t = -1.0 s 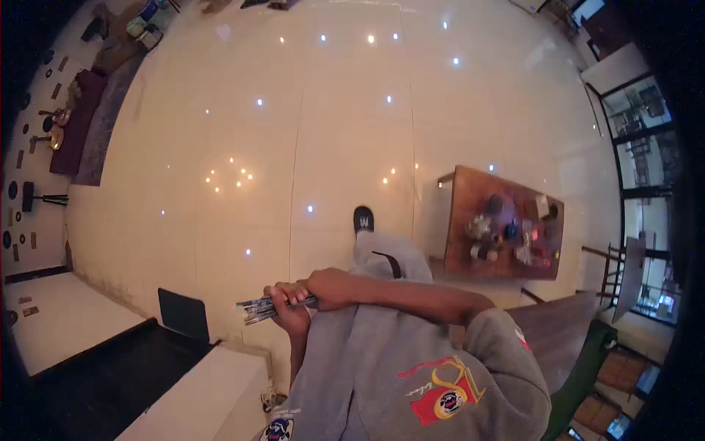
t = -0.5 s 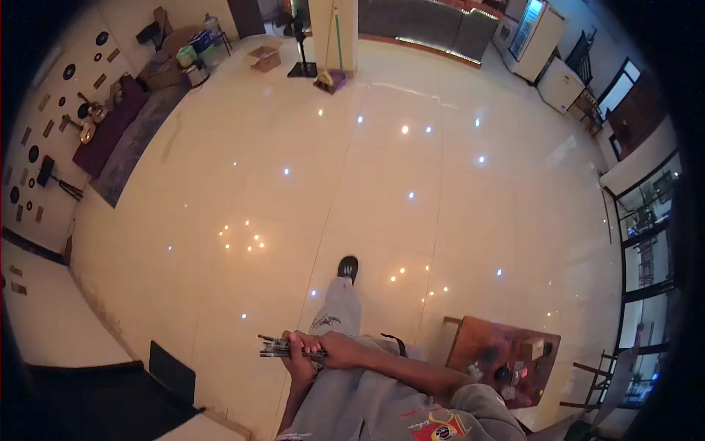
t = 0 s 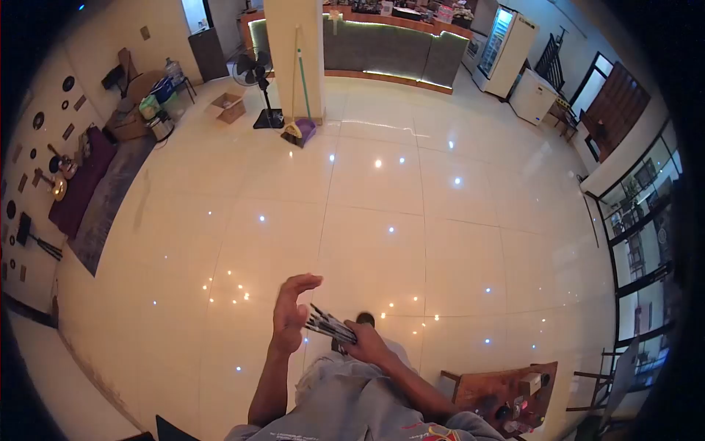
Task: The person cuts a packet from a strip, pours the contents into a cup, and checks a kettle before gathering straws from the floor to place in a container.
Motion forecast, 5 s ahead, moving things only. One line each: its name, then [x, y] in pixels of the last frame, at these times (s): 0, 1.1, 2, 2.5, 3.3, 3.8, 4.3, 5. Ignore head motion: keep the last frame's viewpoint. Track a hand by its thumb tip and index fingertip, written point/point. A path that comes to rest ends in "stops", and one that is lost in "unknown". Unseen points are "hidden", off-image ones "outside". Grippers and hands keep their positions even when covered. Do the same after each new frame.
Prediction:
bundle of wrapped black straws: [332, 327] [331, 90] [345, 31] [338, 17] [328, 8] [317, 3] outside outside
single wrapped black straw: hidden hidden hidden hidden [333, 5] outside hidden hidden
left hand: [307, 308]/[308, 275] [343, 87]/[345, 88] [347, 29]/[348, 33] [341, 16]/[341, 18] [331, 7]/[332, 9] [319, 2]/[319, 4] outside outside
right hand: [338, 342]/[343, 332] [336, 96]/[333, 97] [351, 37]/[351, 42] [340, 14]/[340, 16] [334, 6]/[332, 5] outside outside outside

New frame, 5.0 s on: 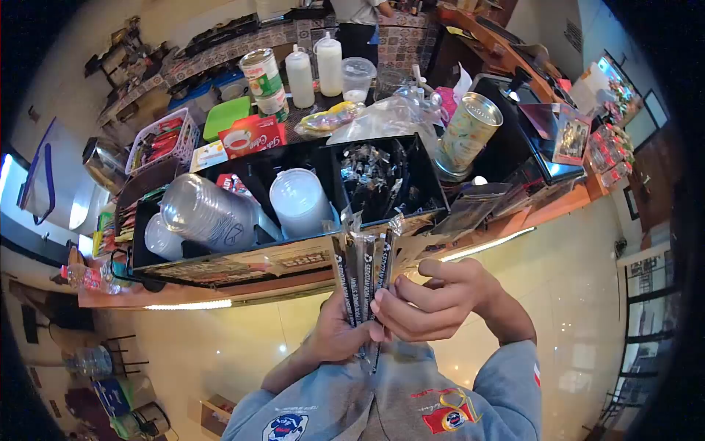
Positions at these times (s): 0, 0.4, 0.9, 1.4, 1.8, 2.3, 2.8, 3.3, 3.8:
bundle of wrapped black straws: [357, 289] [334, 278] [321, 287] [322, 288] [330, 283] [302, 287] [319, 288] [353, 283] [353, 278]
single wrapped black straw: [381, 289] [430, 276] [522, 146] [503, 137] [516, 138] [492, 140] hidden hidden hidden
left hand: [383, 323]/[378, 287] [370, 304]/[364, 291] [358, 308]/[348, 292] [357, 304]/[348, 292] [364, 297]/[355, 286] [337, 303]/[329, 292] [354, 304]/[349, 290] [389, 313]/[382, 290] [385, 305]/[388, 291]
right hand: [397, 301]/[383, 305] [431, 255]/[430, 261] [504, 153]/[486, 146] [484, 148]/[469, 142] [474, 162]/[465, 151] [554, 155]/[536, 120] [425, 215]/[395, 197] [376, 280]/[377, 245] [416, 267]/[430, 251]

